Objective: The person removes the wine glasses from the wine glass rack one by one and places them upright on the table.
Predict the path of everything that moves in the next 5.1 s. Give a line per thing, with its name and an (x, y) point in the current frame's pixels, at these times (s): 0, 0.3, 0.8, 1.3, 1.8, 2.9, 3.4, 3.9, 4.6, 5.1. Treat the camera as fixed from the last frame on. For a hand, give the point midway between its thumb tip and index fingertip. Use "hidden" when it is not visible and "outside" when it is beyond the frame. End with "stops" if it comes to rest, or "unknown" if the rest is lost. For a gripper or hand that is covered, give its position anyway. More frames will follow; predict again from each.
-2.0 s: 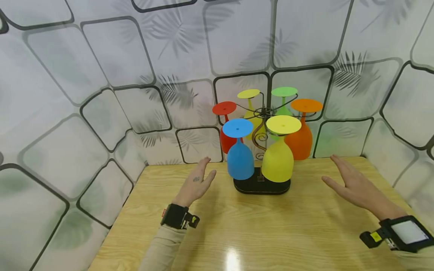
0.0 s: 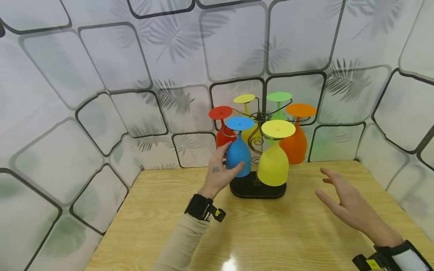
blue plastic wine glass: (238, 153) (241, 153) (242, 155) (242, 159) (240, 164) (253, 197) (256, 207) (259, 215) (266, 221) (270, 216)
left hand: (238, 152) (241, 153) (242, 156) (242, 160) (240, 165) (252, 192) (253, 199) (255, 205) (256, 198) (251, 198)
right hand: (317, 179) (322, 179) (324, 180) (311, 182) (293, 192) (272, 216) (269, 221) (269, 227) (275, 228) (275, 216)

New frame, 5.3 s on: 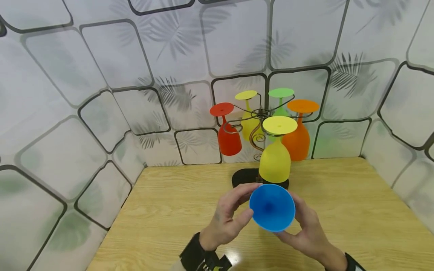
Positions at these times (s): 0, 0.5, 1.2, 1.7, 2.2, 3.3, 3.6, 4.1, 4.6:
blue plastic wine glass: (271, 207) (267, 205) (261, 208) (260, 210) (259, 208) stops
left hand: (255, 196) (261, 203) (258, 200) (257, 201) (256, 198) (247, 177) (250, 158) (264, 155) (266, 158)
right hand: (276, 210) (272, 207) (266, 206) (265, 208) (264, 206) (290, 191) (289, 167) (279, 159) (280, 162)

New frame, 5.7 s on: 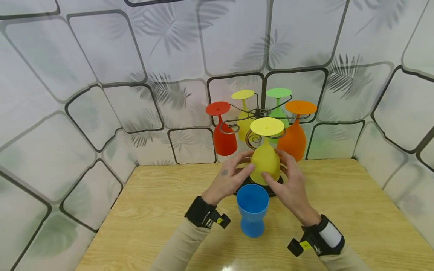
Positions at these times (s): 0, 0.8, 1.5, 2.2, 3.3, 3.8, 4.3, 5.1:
yellow plastic wine glass: (265, 158) (270, 154) (279, 155) (283, 162) (286, 180) (285, 182) (289, 181) (288, 192)
left hand: (255, 158) (262, 155) (270, 157) (274, 168) (280, 179) (280, 178) (285, 179) (285, 185)
right hand: (268, 161) (274, 156) (283, 158) (287, 166) (294, 185) (286, 189) (296, 187) (291, 196)

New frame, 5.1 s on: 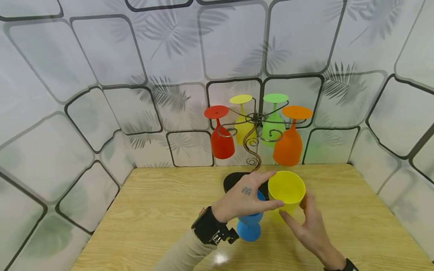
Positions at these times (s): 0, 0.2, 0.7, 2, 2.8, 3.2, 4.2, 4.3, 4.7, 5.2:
yellow plastic wine glass: (285, 194) (282, 199) (279, 204) (278, 208) stops
left hand: (281, 188) (279, 192) (278, 196) (275, 198) (267, 163) (272, 153) (284, 147) (285, 147) (282, 149) (279, 150)
right hand: (288, 199) (285, 202) (283, 206) (281, 210) (304, 168) (300, 147) (294, 142) (295, 143) (293, 145) (289, 146)

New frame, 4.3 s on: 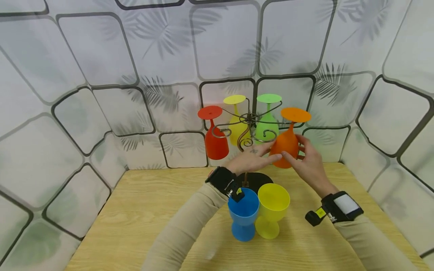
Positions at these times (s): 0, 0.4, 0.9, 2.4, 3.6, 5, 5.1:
orange plastic wine glass: (286, 144) (285, 146) (281, 147) (284, 141) (295, 159) (296, 171) (296, 174)
left hand: (278, 147) (276, 149) (273, 150) (275, 145) (287, 162) (288, 165) (290, 165)
right hand: (288, 143) (287, 145) (283, 145) (286, 138) (301, 156) (291, 179) (290, 179)

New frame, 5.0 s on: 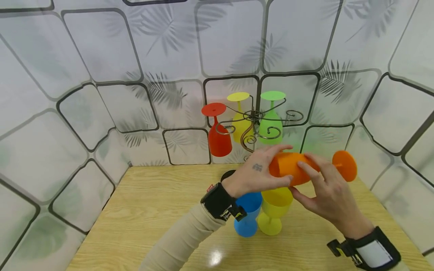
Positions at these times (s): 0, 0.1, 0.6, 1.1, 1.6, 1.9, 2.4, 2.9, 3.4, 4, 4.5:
orange plastic wine glass: (300, 168) (301, 171) (310, 172) (311, 185) (309, 193) (308, 196) (303, 198) stops
left hand: (292, 163) (295, 163) (303, 169) (300, 185) (298, 193) (295, 195) (293, 197) (292, 199) (272, 185) (220, 145) (218, 130)
right hand: (295, 176) (295, 176) (312, 172) (314, 185) (312, 192) (310, 194) (306, 196) (304, 198) (308, 194) (306, 176) (265, 170)

